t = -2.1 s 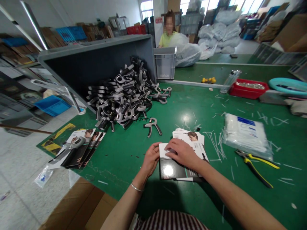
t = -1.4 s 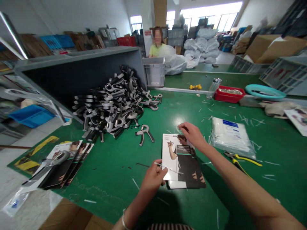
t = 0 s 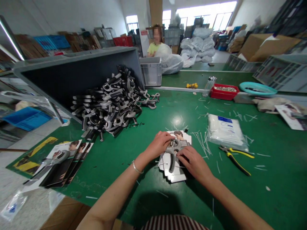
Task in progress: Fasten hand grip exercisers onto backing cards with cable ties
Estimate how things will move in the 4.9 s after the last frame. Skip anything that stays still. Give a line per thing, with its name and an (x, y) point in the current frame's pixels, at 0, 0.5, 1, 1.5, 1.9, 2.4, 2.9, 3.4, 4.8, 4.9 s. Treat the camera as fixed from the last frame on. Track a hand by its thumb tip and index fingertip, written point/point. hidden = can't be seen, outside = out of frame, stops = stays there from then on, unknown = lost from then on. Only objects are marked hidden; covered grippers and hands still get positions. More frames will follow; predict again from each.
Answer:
white cable tie: (175, 167) (175, 167) (175, 167) (175, 167) (173, 166) (170, 163) stops
left hand: (170, 141)/(175, 140) (176, 145)/(177, 145) (176, 145)/(177, 146) (176, 144)/(175, 146) (181, 169)/(181, 170) (165, 163)/(165, 160) (167, 160)/(170, 159) (168, 160)/(169, 161) stops
right hand: (179, 156)/(177, 157) (178, 151)/(178, 153) (177, 152)/(177, 155) (178, 148)/(175, 145) (179, 147)/(177, 144) (177, 165)/(175, 165) (173, 162)/(173, 162) (173, 161)/(175, 164) stops

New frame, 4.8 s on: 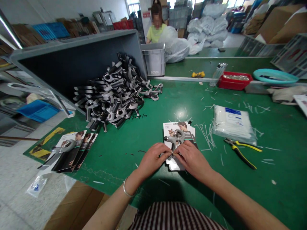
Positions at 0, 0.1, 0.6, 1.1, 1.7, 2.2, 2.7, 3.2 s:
yellow-handled cutting pliers: (236, 145) (236, 145) (236, 145) (236, 145) (236, 145) (241, 148) (197, 165) (194, 158)
left hand: (171, 154)/(173, 154) (170, 153)/(172, 153) (171, 154)/(173, 154) (174, 154)/(173, 159) (168, 154)/(166, 152) (173, 146)/(172, 140) (175, 148)/(171, 139) (174, 148)/(171, 139)
right hand: (175, 153)/(176, 157) (175, 153)/(177, 157) (174, 153)/(176, 156) (175, 155)/(176, 158) (177, 155)/(176, 158) (244, 155)/(245, 153) (205, 169)/(196, 175) (201, 165)/(191, 168)

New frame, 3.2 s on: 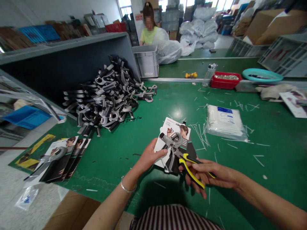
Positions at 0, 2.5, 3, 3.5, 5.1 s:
grey hand grip exerciser: (173, 143) (36, 159) stops
printed backing card: (171, 145) (42, 162) stops
yellow-handled cutting pliers: (185, 160) (233, 163) stops
printed backing card: (190, 152) (179, 147) (178, 148) (178, 148) (161, 146)
grey hand grip exerciser: hidden hidden (119, 123) (140, 123) (140, 123)
grey hand grip exerciser: hidden hidden (108, 127) (128, 131) (128, 131)
white cable tie: hidden hidden (201, 136) (204, 134) (172, 129)
left hand: (167, 150)/(165, 141) (99, 116)/(92, 117) (124, 126)/(121, 126) (168, 140)/(161, 132) (152, 137)/(153, 133)
right hand: (193, 165)/(184, 169) (182, 181)/(173, 176) (204, 139)/(202, 138) (207, 136)/(207, 138) (173, 131)/(172, 135)

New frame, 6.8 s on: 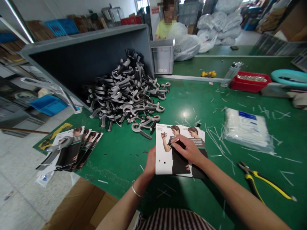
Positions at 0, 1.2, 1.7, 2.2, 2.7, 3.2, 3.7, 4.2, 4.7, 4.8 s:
printed backing card: (172, 149) (172, 149) (178, 144) (182, 149) (186, 160) (175, 155) (174, 158) (174, 160) (174, 160) (177, 160)
white cable tie: (175, 142) (169, 134) (177, 130) hidden hidden hidden hidden hidden hidden hidden
white cable tie: hidden hidden (220, 133) (222, 139) (192, 139) (167, 137) (165, 140) (164, 144) (166, 145) (169, 145)
left hand: (167, 151)/(167, 152) (169, 149)/(166, 140) (167, 154)/(167, 150) (164, 141)/(165, 139) (170, 143)/(173, 141) (156, 139)/(159, 144) (157, 163)/(159, 164) (162, 152)/(164, 149) (161, 146)/(160, 143) (165, 149)/(165, 146)
right hand: (174, 145)/(172, 144) (212, 138)/(209, 137) (219, 138)/(219, 140) (221, 130)/(219, 132) (193, 141)/(190, 138) (167, 137)/(166, 138) (166, 142)/(163, 143) (166, 145)/(162, 145) (164, 150)/(164, 150) (170, 146)/(169, 147)

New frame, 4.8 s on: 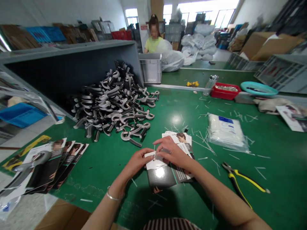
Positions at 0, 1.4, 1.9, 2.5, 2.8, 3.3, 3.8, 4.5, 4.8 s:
printed backing card: (166, 166) (176, 154) (176, 156) (176, 158) (177, 159) stops
grey hand grip exerciser: (143, 128) (155, 129) (174, 145) (174, 147) (173, 149) (175, 148) (175, 149) (176, 154) (177, 155)
white cable tie: hidden (171, 141) (171, 142) (172, 142) (172, 143) (174, 142) (175, 143) (178, 150) (178, 153)
white cable tie: (155, 152) (180, 172) (180, 172) (180, 172) (180, 172) (180, 172) (180, 172) (180, 172) hidden
left hand: (154, 157)/(154, 153) (151, 136)/(149, 135) (174, 153)/(169, 148) (172, 156)/(170, 152) (165, 139)/(168, 139) (171, 142)/(175, 141) (170, 142)/(175, 140) (174, 146)/(175, 146) (178, 147)/(178, 147)
right hand: (158, 153)/(157, 154) (171, 139)/(176, 141) (178, 149)/(183, 149) (178, 151)/(181, 150) (183, 161)/(178, 155) (185, 156)/(180, 151) (185, 157)/(181, 152) (190, 162)/(184, 157) (182, 163)/(178, 160)

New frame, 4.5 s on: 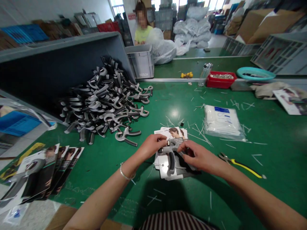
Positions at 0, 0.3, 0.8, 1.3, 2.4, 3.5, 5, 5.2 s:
right hand: (184, 157)/(179, 153) (177, 158)/(173, 156) (173, 147)/(173, 150) (173, 151)/(174, 154) (173, 151)/(174, 154) (172, 147)/(173, 150) (172, 150)/(174, 154) (172, 151)/(174, 154)

